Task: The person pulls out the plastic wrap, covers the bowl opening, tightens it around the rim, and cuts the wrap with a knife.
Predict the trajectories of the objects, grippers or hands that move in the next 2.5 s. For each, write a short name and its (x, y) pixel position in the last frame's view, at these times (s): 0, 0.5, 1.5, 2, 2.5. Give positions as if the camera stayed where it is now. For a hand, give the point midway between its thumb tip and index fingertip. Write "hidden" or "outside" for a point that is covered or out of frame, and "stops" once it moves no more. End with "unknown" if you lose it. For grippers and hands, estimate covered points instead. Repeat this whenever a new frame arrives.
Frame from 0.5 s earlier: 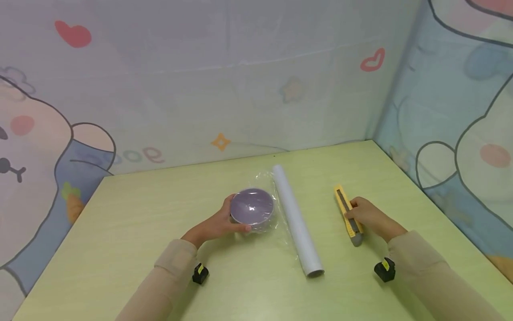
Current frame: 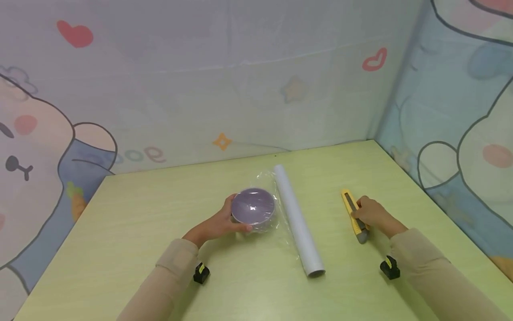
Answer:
white plastic wrap roll: (298, 219) (298, 219) (310, 217) (318, 216) hidden
right hand: (347, 207) (326, 202) (296, 197) (314, 202) unknown

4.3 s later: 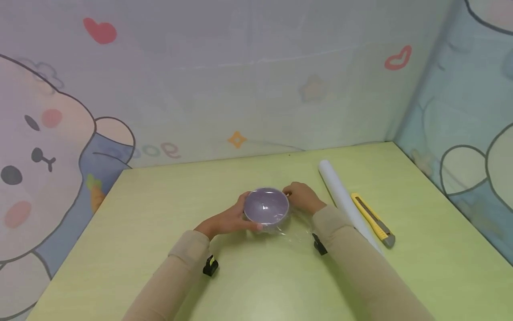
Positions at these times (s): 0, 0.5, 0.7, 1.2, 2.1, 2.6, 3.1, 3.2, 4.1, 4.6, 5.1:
right hand: (279, 194) (280, 198) (287, 195) (293, 230) (298, 235) (303, 225) (291, 209) (288, 206) (285, 204) (283, 208) unknown

